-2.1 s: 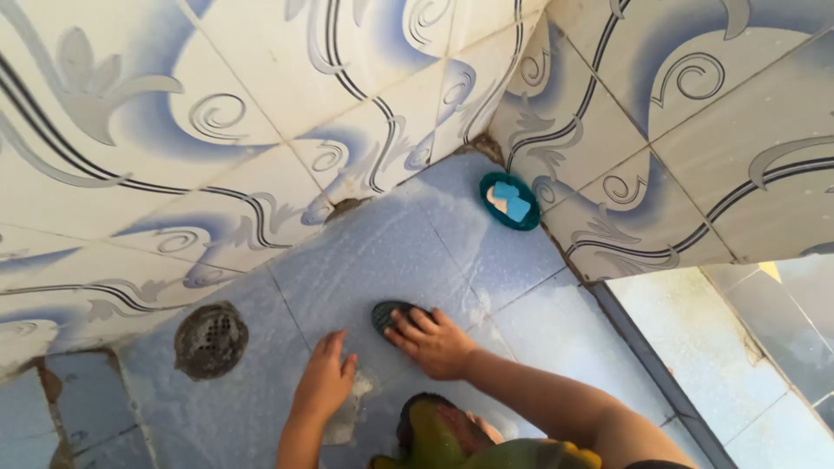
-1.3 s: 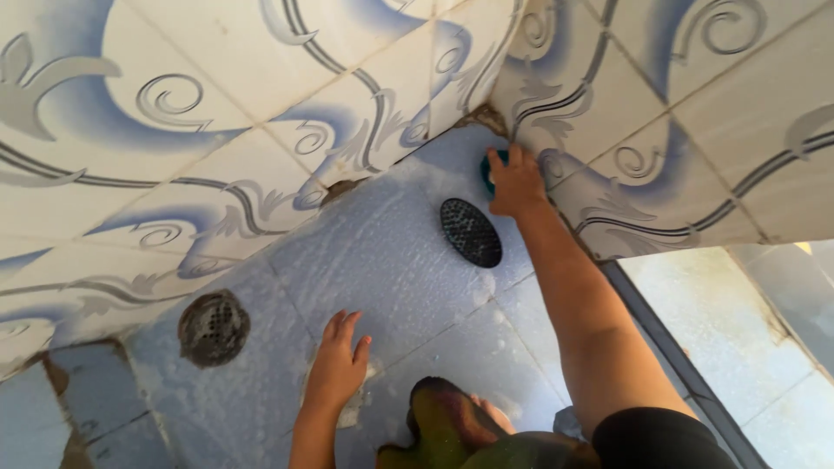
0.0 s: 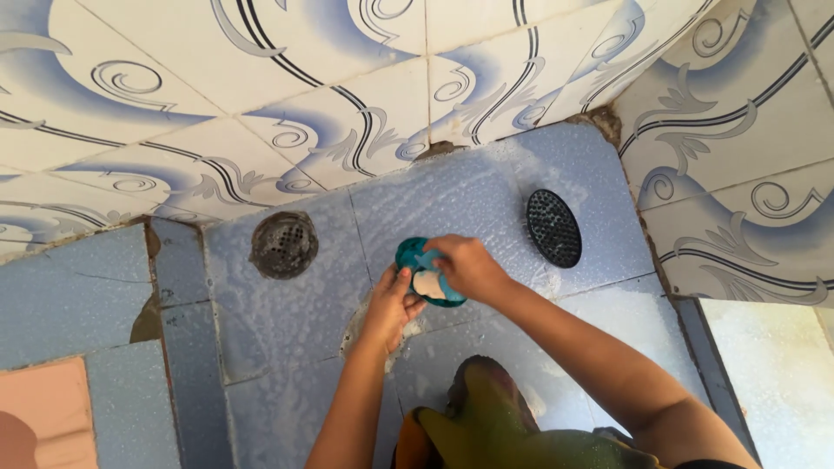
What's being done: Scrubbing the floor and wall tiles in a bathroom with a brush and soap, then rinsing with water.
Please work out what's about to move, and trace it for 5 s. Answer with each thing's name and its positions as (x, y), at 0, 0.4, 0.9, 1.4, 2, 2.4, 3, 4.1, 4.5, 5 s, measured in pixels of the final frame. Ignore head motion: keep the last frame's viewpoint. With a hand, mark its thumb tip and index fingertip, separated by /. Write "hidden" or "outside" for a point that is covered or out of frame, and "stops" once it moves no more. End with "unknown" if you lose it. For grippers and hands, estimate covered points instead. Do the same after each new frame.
black oval scrub brush: (554, 228) (554, 228) (561, 224) (506, 231) (527, 177) (590, 203) stops
small flat blue soap piece: (431, 261) (499, 235) (535, 222) (535, 222) (535, 222) (535, 222) (508, 237) hidden hidden (422, 266)
left hand: (404, 269)/(409, 260) (404, 278)/(403, 271) (407, 278)/(403, 274) (415, 274)/(416, 272) (414, 284)/(414, 276) (415, 282)/(412, 271) (415, 277)/(414, 271) (417, 281)/(416, 276) (417, 283)/(416, 277) (415, 290)/(416, 286)
right hand: (436, 262)/(425, 247) (493, 223)/(488, 213) (536, 238)/(539, 199) (494, 253)/(487, 215) (497, 191)/(531, 151) (550, 228)/(567, 191) (511, 247)/(499, 238) (432, 253)/(441, 260) (433, 274)/(424, 250) (460, 236)/(453, 232)

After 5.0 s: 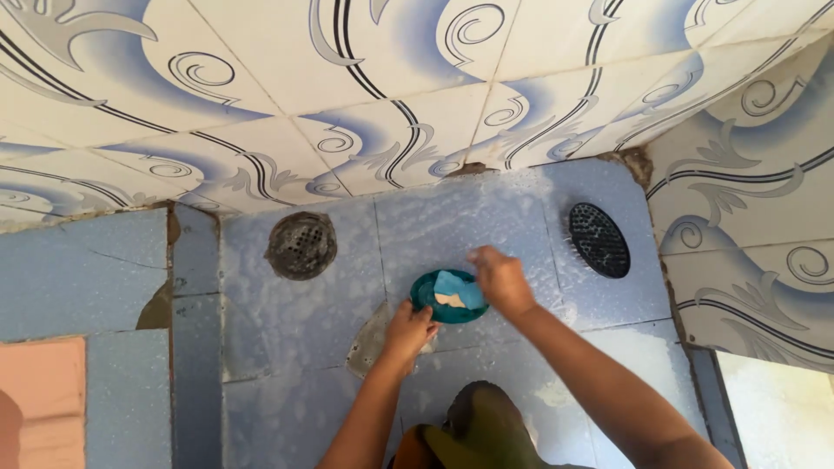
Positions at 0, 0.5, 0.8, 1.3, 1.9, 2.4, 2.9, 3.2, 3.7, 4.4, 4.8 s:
black oval scrub brush: (598, 240) (560, 243) (456, 251) (393, 326) (410, 305) (546, 275) (542, 207) (450, 265) (372, 347) (406, 281) (426, 242)
teal oval soap dish with soap pieces: (450, 296) (429, 296) (347, 263) (353, 272) (363, 274) (337, 287) (366, 291) (353, 278) (294, 352) (257, 351) (271, 354)
small flat blue soap piece: (450, 284) (429, 284) (345, 251) (349, 268) (357, 273) (333, 289) (360, 290) (349, 271) (291, 344) (254, 345) (267, 347)
left hand: (429, 308)/(429, 304) (401, 299)/(403, 301) (319, 279)/(316, 268) (327, 289)/(324, 276) (332, 277)/(334, 268) (312, 299)/(306, 290) (333, 292)/(334, 287) (319, 269)/(315, 260) (257, 363)/(262, 360) (223, 363)/(233, 361) (238, 363)/(242, 355)
right hand: (480, 260)/(474, 255) (539, 256)/(556, 224) (447, 263)/(444, 239) (400, 347)/(380, 316) (415, 314)/(403, 290) (535, 283)/(556, 256) (520, 223)/(540, 189) (448, 292)/(446, 241) (395, 367)/(373, 344) (299, 401)/(284, 384) (425, 250)/(437, 224)

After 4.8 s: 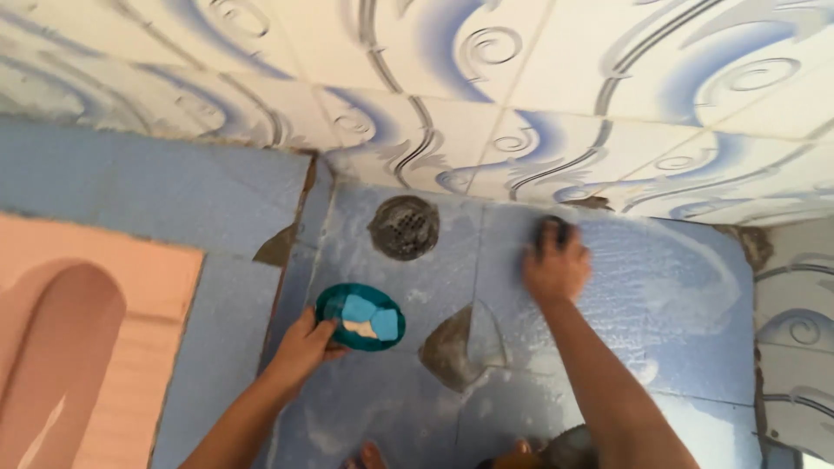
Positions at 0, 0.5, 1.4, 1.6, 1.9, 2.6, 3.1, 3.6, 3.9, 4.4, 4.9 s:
black oval scrub brush: (553, 244) (590, 258) (660, 285) (676, 339) (519, 249) (540, 229) (536, 297) (568, 337) (669, 289) (675, 289) (679, 282)
teal oval soap dish with soap pieces: (361, 317) (435, 281) (470, 283) (462, 280) (491, 266) (428, 248) (505, 250) (527, 282) (541, 293) (563, 292) (572, 281)
small flat blue soap piece: (358, 309) (431, 271) (456, 270) (450, 270) (480, 255) (418, 241) (490, 243) (507, 276) (520, 286) (542, 283) (554, 271)
left hand: (333, 317)/(333, 311) (420, 277)/(422, 261) (493, 302)/(490, 289) (479, 287)/(479, 280) (504, 266)/(509, 248) (443, 253)/(443, 238) (525, 271)/(529, 262) (557, 308)/(552, 298) (572, 317)/(568, 305) (595, 312)/(590, 299) (593, 296)/(583, 270)
right hand: (526, 250)/(545, 226) (444, 306)/(442, 266) (674, 298)/(701, 279) (687, 335)/(731, 326) (532, 280)/(539, 247) (564, 252)/(554, 224) (565, 323)/(558, 290) (613, 376)/(604, 341) (705, 316)/(723, 283) (710, 318)/(725, 282) (665, 296)/(650, 300)

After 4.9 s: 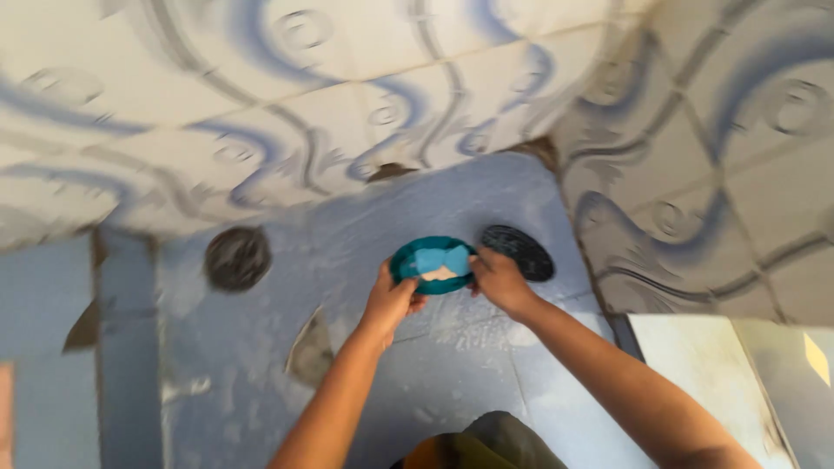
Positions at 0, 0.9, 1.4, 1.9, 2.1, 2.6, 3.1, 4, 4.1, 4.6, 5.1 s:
black oval scrub brush: (517, 253) (517, 253) (517, 253) (517, 253) (517, 253) (510, 231) (318, 261) (469, 214) (525, 233) (373, 244) (294, 266)
teal oval soap dish with soap pieces: (434, 264) (512, 316) (693, 364) (698, 343) (662, 329) stops
small flat blue soap piece: (430, 259) (500, 309) (669, 355) (671, 331) (652, 317) stops
left hand: (411, 276)/(402, 255) (495, 305)/(492, 304) (621, 354)/(622, 334) (657, 377)/(659, 342) (625, 342)/(636, 302) (428, 298)/(431, 267) (218, 390)/(245, 348) (243, 397)/(238, 359) (248, 392)/(247, 355) (242, 379)/(253, 340) (235, 380)/(262, 339)
right hand: (470, 258)/(466, 265) (567, 299)/(558, 291) (775, 352)/(761, 340) (779, 334)/(803, 339) (649, 329)/(666, 311) (506, 264)/(488, 231) (297, 289)/(285, 266) (419, 235)/(427, 210) (439, 237)/(447, 214) (335, 270)/(327, 245) (251, 295)/(245, 265)

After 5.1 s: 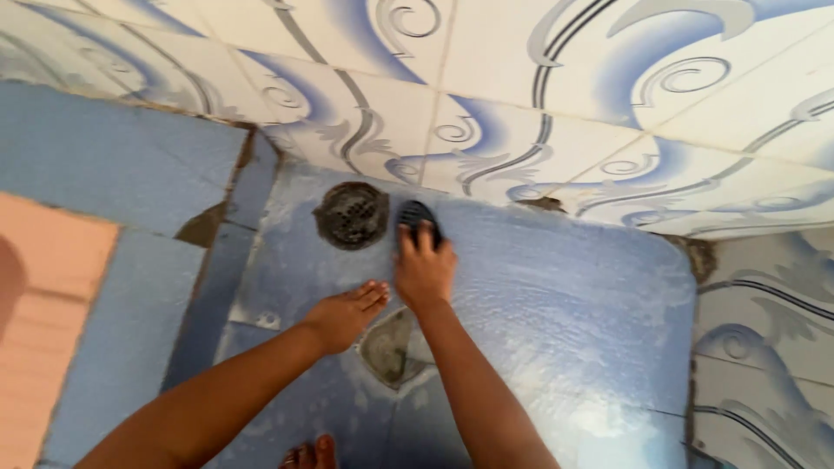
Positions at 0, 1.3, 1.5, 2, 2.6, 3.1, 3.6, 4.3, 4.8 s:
black oval scrub brush: (418, 231) (613, 270) (386, 276) (609, 286) (444, 263) (372, 337) (382, 365) (478, 266) (411, 279)
left hand: (355, 324)/(389, 296) (354, 339)/(367, 265) (354, 330)/(359, 254) (318, 361)/(323, 297) (315, 327)/(339, 298) (358, 311)/(368, 284) (348, 320)/(364, 296) (312, 345)/(337, 315) (233, 419)/(262, 373)
right hand: (402, 254)/(407, 223) (588, 269)/(613, 262) (382, 305)/(382, 280) (577, 281)/(607, 269) (440, 287)/(438, 262) (346, 364)/(340, 333) (384, 392)/(370, 365) (452, 285)/(461, 252) (411, 294)/(425, 271)

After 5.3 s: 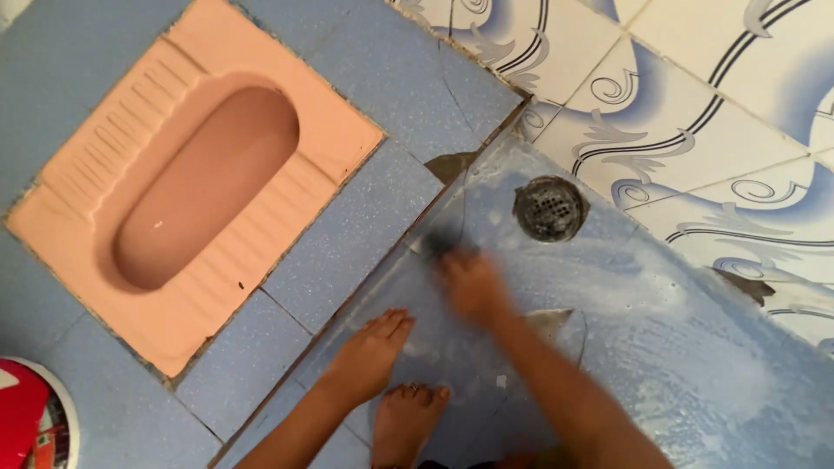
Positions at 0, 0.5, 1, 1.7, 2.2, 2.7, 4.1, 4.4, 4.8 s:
black oval scrub brush: (444, 250) (419, 321) (421, 337) (464, 211) (584, 210) (619, 220) (745, 267) (635, 263) (607, 281)
left hand: (381, 348)/(406, 318) (376, 347)/(400, 318) (381, 344)/(403, 317) (382, 341)/(409, 313) (402, 337)/(432, 311) (466, 317)/(498, 290) (465, 392)/(462, 391) (525, 359)/(526, 342) (583, 307)/(575, 259)
right hand: (444, 280)/(438, 266) (413, 350)/(402, 330) (426, 351)/(412, 327) (467, 246)/(461, 221) (562, 234)/(573, 203) (598, 250)/(606, 217) (687, 294)/(711, 263) (630, 294)/(635, 253) (596, 314)/(600, 274)

